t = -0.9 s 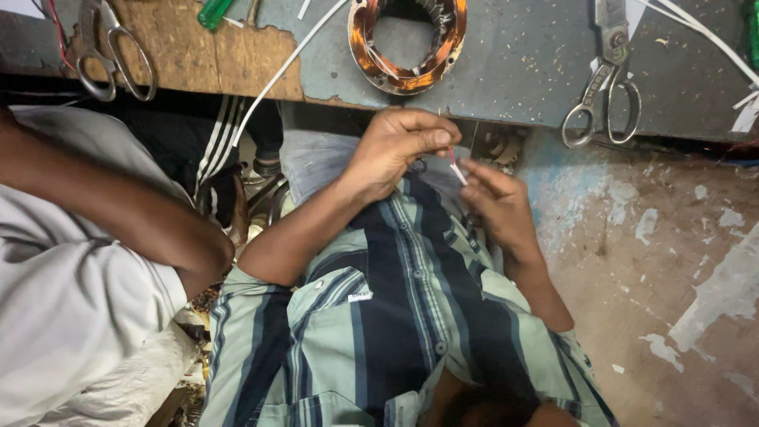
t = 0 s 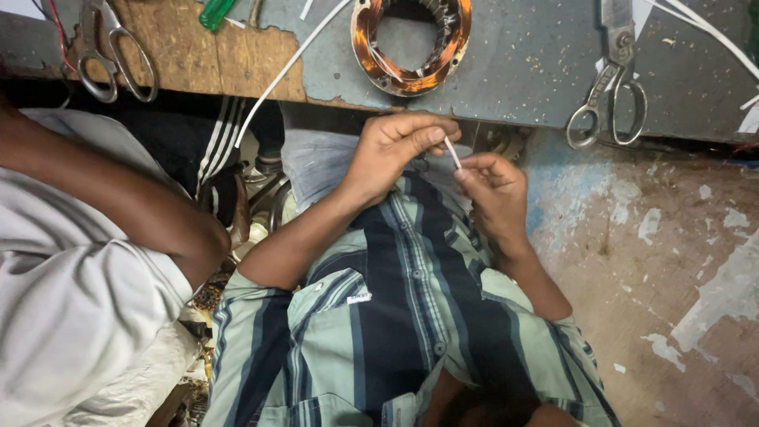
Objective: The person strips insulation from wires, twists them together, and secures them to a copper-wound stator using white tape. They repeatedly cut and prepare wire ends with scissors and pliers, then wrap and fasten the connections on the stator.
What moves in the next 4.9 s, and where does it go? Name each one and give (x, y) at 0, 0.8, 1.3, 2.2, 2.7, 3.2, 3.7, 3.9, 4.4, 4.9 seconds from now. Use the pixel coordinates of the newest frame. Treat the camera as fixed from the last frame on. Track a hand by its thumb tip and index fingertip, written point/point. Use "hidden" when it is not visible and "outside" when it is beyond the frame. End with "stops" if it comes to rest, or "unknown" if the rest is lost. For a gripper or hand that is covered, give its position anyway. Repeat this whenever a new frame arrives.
large metal scissors: (617, 65) (617, 77) (557, 151) (502, 133) (498, 132) (568, 82) (589, 42) (589, 42) (589, 42) (589, 26)
short white insulation sleeve: (452, 153) hidden hidden outside stops
long thin white sleeving: hidden hidden (682, 36) (589, 23) (582, 18) (548, 43) stops
thin white sleeve piece: hidden hidden hidden hidden hidden (465, 169) (365, 96) (395, 122) (423, 101) (340, 85)
left hand: (437, 133)/(452, 122) (519, 113)/(541, 75) (590, 20)/outside (499, 77)/(511, 61) (496, 69)/(509, 57) (465, 172)/(472, 163) (370, 104)/(375, 88) (383, 116)/(387, 93) (402, 109)/(411, 74) (343, 94)/(348, 79)
right hand: (461, 171)/(460, 163) (588, 135)/(608, 112) (517, 190)/(520, 185) (486, 193)/(478, 180) (477, 183)/(478, 181) (567, 155)/(571, 131) (415, 147)/(417, 139) (409, 140)/(419, 125) (469, 102)/(474, 97) (617, 89)/(636, 63)

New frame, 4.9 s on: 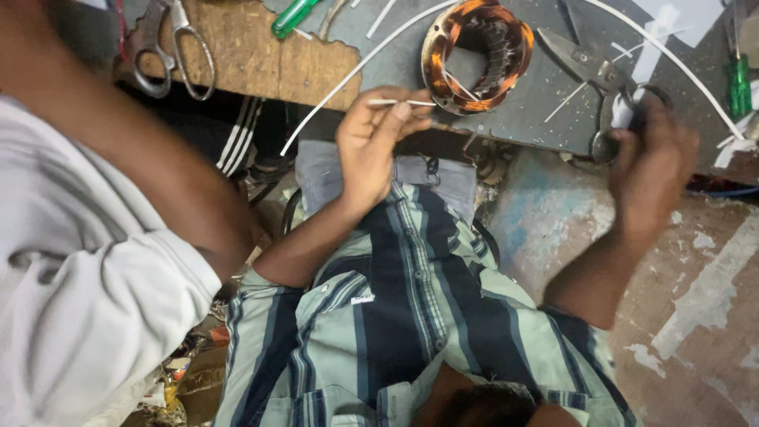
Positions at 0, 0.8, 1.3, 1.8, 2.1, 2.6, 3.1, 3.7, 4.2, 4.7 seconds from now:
large metal scissors: (612, 81) (607, 105) stops
thin white sleeve piece: (401, 103) (272, 199) (394, 146) (389, 131) (254, 99) (390, 157) (341, 113) (338, 120) (368, 131) (417, 179)
left hand: (403, 112)/(408, 99) (274, 192)/(274, 184) (388, 161)/(383, 150) (392, 154)/(398, 140) (316, 114)/(323, 117) (381, 159)/(375, 149) (343, 120)/(351, 102) (341, 126)/(351, 109) (378, 140)/(380, 127) (394, 181)/(395, 173)
right hand: (626, 136)/(644, 116) (411, 175)/(410, 165) (407, 156)/(408, 148) (410, 151)/(415, 144) (414, 149)/(419, 145) (398, 159)/(404, 148) (406, 143)/(410, 139) (405, 144)/(408, 140) (406, 145)/(408, 131) (427, 146)/(434, 140)

